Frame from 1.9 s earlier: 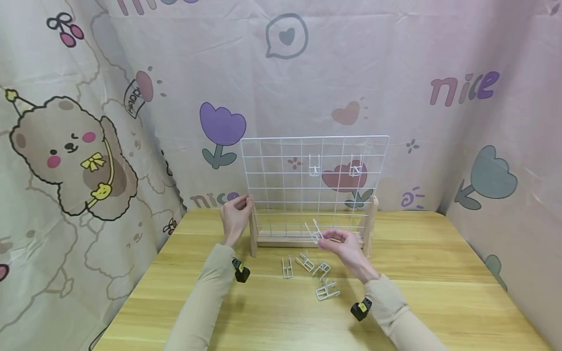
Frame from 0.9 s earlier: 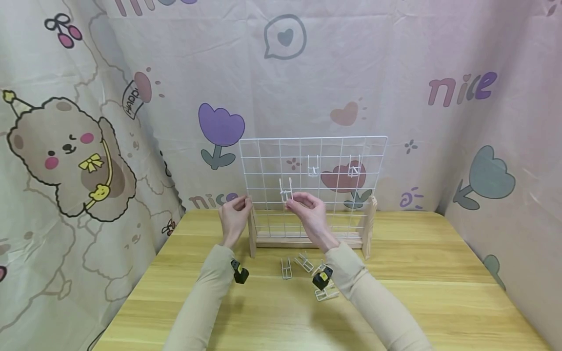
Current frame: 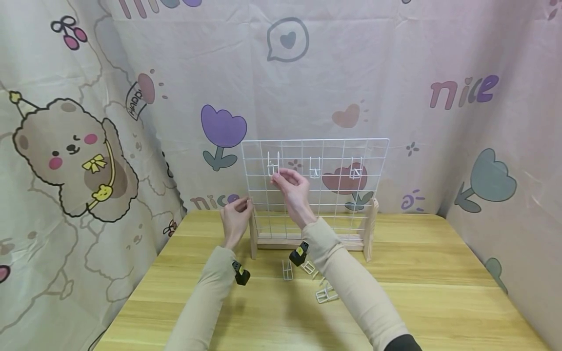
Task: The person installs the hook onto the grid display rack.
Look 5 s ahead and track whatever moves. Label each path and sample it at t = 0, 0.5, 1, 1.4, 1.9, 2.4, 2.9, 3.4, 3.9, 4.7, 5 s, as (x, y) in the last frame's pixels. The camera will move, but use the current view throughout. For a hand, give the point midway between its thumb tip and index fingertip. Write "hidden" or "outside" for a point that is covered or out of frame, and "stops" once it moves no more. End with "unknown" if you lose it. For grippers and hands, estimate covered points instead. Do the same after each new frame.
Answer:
right hand: (270, 174) (270, 173) (269, 178) (267, 178) (271, 182) (273, 193) (282, 207) (299, 225) (317, 244) (323, 281) (322, 282)

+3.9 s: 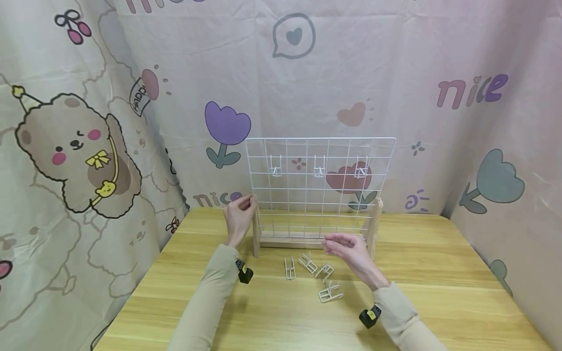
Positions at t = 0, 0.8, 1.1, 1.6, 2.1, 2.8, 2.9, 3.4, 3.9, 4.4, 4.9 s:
white wire hook: (330, 293) (330, 293) (330, 293) (331, 293) (341, 286) (350, 280) stops
right hand: (321, 243) (326, 281) (325, 282) (325, 281) (338, 271) (354, 272) (354, 276) (354, 281) stops

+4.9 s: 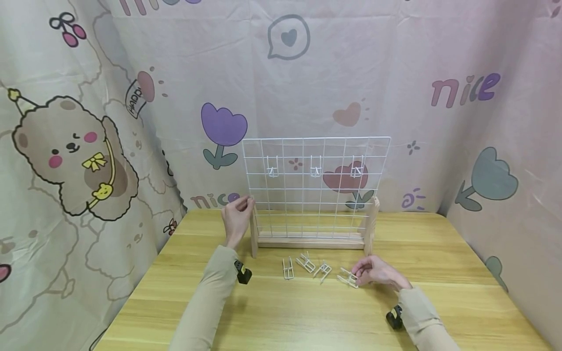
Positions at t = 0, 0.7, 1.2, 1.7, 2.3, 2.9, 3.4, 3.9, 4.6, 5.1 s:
white wire hook: (349, 278) (349, 278) (349, 278) (350, 276) (351, 273) (352, 265) (353, 254) (357, 245) (362, 231) (364, 222)
right hand: (352, 283) (353, 285) (353, 285) (353, 284) (353, 282) (352, 273) (353, 263) (357, 252) (362, 240) (365, 230)

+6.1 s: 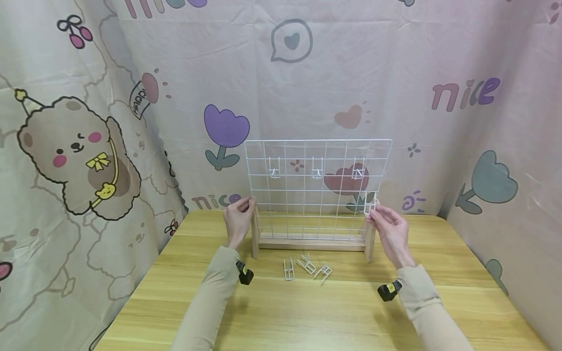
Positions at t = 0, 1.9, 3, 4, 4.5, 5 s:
right hand: (370, 211) (369, 206) (368, 212) (339, 241) (322, 263) (320, 266)

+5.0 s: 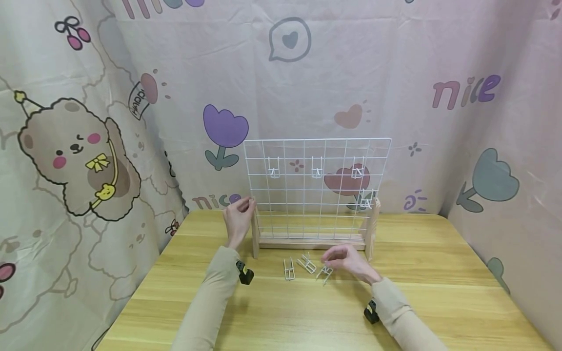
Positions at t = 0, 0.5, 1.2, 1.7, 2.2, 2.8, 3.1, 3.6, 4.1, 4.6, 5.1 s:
right hand: (320, 266) (330, 263) (335, 274) (334, 276) (334, 276) (334, 276) (334, 277) (336, 280) stops

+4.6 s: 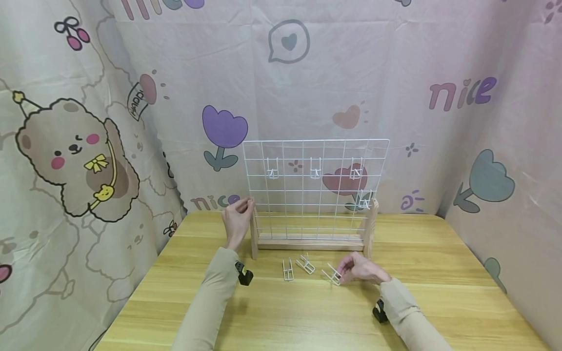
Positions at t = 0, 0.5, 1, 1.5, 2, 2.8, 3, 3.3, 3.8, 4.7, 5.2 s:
white wire hook: (333, 275) (333, 272) (333, 267) (330, 255) (329, 242) (330, 221) (329, 215) (329, 208) (329, 201) stops
right hand: (337, 282) (336, 281) (335, 277) (330, 264) (327, 251) (327, 228) (326, 222) (326, 217) (327, 207) stops

